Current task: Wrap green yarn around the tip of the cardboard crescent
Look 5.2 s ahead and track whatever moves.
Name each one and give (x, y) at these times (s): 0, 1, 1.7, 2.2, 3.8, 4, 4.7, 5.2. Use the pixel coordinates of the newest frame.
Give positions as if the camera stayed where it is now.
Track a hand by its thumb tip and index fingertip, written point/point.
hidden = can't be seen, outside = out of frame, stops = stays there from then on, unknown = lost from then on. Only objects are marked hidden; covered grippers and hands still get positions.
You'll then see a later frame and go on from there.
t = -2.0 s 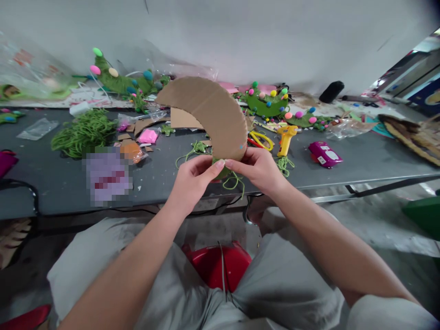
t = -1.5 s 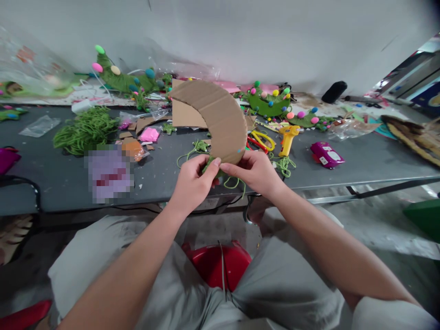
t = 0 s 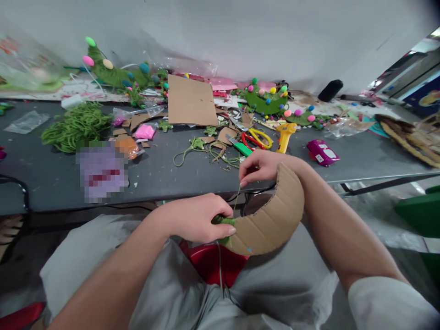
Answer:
cardboard crescent: (276, 222) (217, 118) (220, 97) (217, 95) (224, 103) (267, 166) (261, 197) (212, 123)
green yarn strand: (227, 220) (205, 169) (210, 166) (205, 163) (212, 170) (218, 196) (216, 208) (202, 168)
left hand: (232, 231)/(218, 237) (209, 162)/(196, 177) (214, 160)/(209, 170) (214, 160)/(206, 172) (216, 161)/(210, 173) (230, 197)/(216, 205) (222, 220)/(212, 221) (210, 167)/(201, 174)
right hand: (243, 187)/(243, 185) (236, 198)/(245, 205) (230, 190)/(217, 172) (217, 166)/(215, 168) (227, 183)/(225, 183) (229, 179)/(231, 179) (238, 156)/(240, 154) (245, 163)/(250, 168)

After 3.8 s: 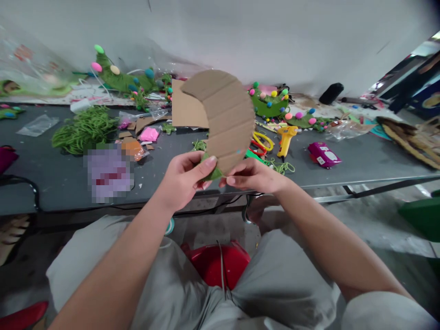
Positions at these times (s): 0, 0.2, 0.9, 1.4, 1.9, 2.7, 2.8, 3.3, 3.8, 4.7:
cardboard crescent: (227, 108) (268, 168) (262, 198) (215, 126) (202, 101) (208, 110) (211, 113) (218, 131) (222, 131) (196, 188)
green yarn strand: (214, 171) (220, 197) (218, 209) (205, 169) (207, 163) (210, 164) (211, 166) (216, 173) (224, 179) (229, 162)
left hand: (219, 163)/(213, 174) (233, 197)/(218, 205) (225, 220)/(214, 221) (213, 168)/(204, 175) (206, 153)/(200, 160) (217, 154)/(213, 163) (217, 154)/(210, 157) (222, 158)/(223, 165) (218, 160)/(216, 162) (207, 159)/(214, 153)
right hand: (229, 184)/(227, 184) (232, 180)/(233, 180) (240, 158)/(242, 156) (247, 164)/(251, 169) (239, 179)/(248, 185) (217, 163)/(226, 173) (219, 162)/(230, 173) (218, 179)/(219, 184) (226, 167)/(234, 169) (229, 175)/(226, 177)

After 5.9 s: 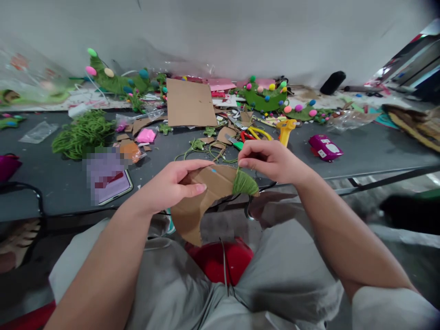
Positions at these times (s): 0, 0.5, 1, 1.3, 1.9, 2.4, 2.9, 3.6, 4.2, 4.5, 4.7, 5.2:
cardboard crescent: (198, 195) (195, 197) (192, 197) (191, 200) (192, 178) (198, 183) (201, 200) (204, 189) (206, 183) (212, 184) (209, 195) (203, 195)
green yarn strand: (243, 182) (240, 186) (238, 186) (239, 185) (230, 142) (223, 158) (240, 185) (243, 169) (229, 152) (233, 160) (241, 177) (250, 178)
left hand: (210, 186)/(215, 167) (207, 187)/(213, 170) (207, 186)/(211, 170) (207, 188)/(211, 170) (197, 165)/(199, 144) (201, 171)/(201, 154) (212, 191)/(213, 175) (208, 179)/(206, 160) (210, 168)/(205, 154) (216, 173)/(213, 160) (220, 181)/(220, 169) (218, 181)/(219, 166)
right hand: (239, 164)/(242, 166) (244, 178)/(237, 175) (239, 177)/(232, 179) (237, 169)/(238, 170) (226, 163)/(225, 167) (226, 173)/(223, 173) (239, 168)/(236, 171) (240, 163)/(238, 168) (231, 177)/(228, 180) (238, 170)/(236, 172) (240, 169)/(239, 172) (242, 162)/(241, 166)

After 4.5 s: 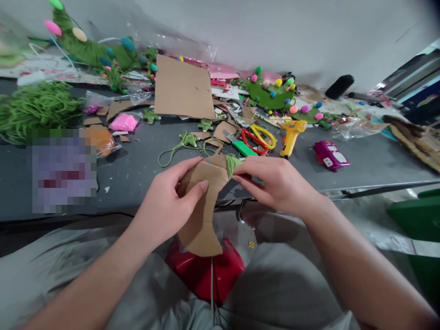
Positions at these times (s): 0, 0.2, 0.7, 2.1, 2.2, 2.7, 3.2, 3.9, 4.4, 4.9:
cardboard crescent: (203, 194) (198, 210) (189, 214) (191, 190) (190, 190) (194, 203) (186, 225) (187, 192) (188, 191) (192, 203)
green yarn strand: (232, 165) (243, 189) (254, 191) (230, 153) (229, 153) (233, 180) (253, 204) (238, 146) (226, 153) (229, 168)
left hand: (209, 181)/(206, 162) (214, 191)/(215, 174) (212, 195)/(215, 172) (202, 163)/(197, 155) (203, 163)/(198, 155) (211, 185)/(211, 170) (215, 201)/(220, 182) (199, 168)/(197, 149) (198, 169)/(195, 151) (206, 183)/(206, 165)
right hand: (239, 179)/(235, 180) (242, 178)/(239, 181) (246, 170)/(243, 173) (235, 184)/(233, 190) (235, 184)/(233, 190) (237, 182)/(235, 185) (248, 169)/(245, 172) (237, 166)/(231, 170) (230, 178)/(224, 179) (232, 182)/(231, 185)

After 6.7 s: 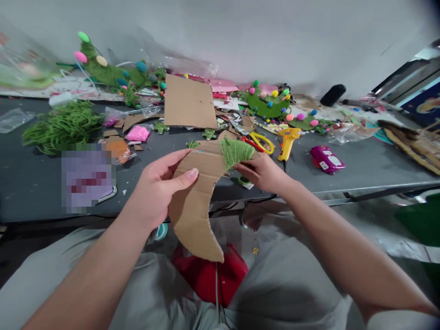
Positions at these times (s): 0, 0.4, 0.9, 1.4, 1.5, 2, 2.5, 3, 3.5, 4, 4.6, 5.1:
cardboard crescent: (190, 191) (192, 183) (191, 184) (191, 185) (193, 185) (189, 213) (188, 219) (192, 190) (195, 191) (200, 192) (199, 213) (191, 225)
green yarn strand: (236, 152) (223, 148) (225, 149) (226, 151) (227, 153) (237, 196) (249, 197) (235, 158) (229, 165) (230, 168) (243, 194) (254, 207)
left hand: (201, 168)/(201, 152) (200, 164)/(194, 151) (197, 166)/(193, 151) (200, 167)/(195, 152) (201, 169)/(197, 152) (211, 193)/(213, 178) (212, 198)/(216, 179) (204, 174)/(201, 155) (202, 177)/(200, 159) (205, 179)/(204, 161) (215, 195)/(217, 179) (220, 203)/(225, 188)
right hand: (234, 166)/(238, 175) (225, 182)/(219, 180) (231, 180)/(226, 181) (228, 183)/(225, 186) (229, 183)/(225, 185) (233, 187)/(235, 186) (249, 170)/(244, 173) (230, 181)/(227, 188) (229, 187)/(227, 188) (232, 190)/(229, 193) (244, 182)/(244, 184) (245, 184)/(246, 184)

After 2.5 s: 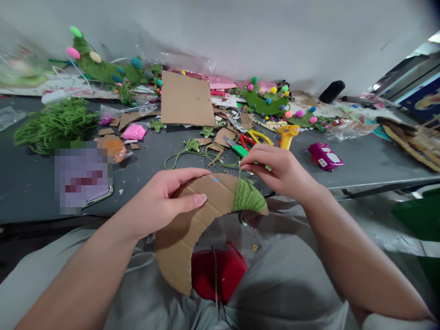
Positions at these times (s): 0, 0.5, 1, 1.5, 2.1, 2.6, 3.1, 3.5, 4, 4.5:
cardboard crescent: (186, 218) (189, 189) (193, 190) (198, 190) (196, 212) (189, 225) (192, 214) (193, 187) stops
green yarn strand: (247, 195) (233, 156) (227, 163) (228, 166) (241, 192) (253, 205) (258, 185) (232, 149) (226, 151) (227, 152)
left hand: (209, 197)/(213, 178) (201, 172)/(198, 153) (199, 175)/(198, 158) (202, 178)/(202, 160) (212, 194)/(215, 177) (218, 202)/(223, 186) (215, 192)/(217, 172) (203, 169)/(200, 152) stops
right hand: (247, 168)/(243, 171) (228, 179)/(225, 187) (227, 185)/(226, 186) (230, 188)/(227, 191) (242, 180)/(242, 182) (243, 182)/(244, 182) (246, 161)/(247, 166) (229, 170)/(226, 175) (226, 176)/(220, 177) (229, 175)/(224, 179)

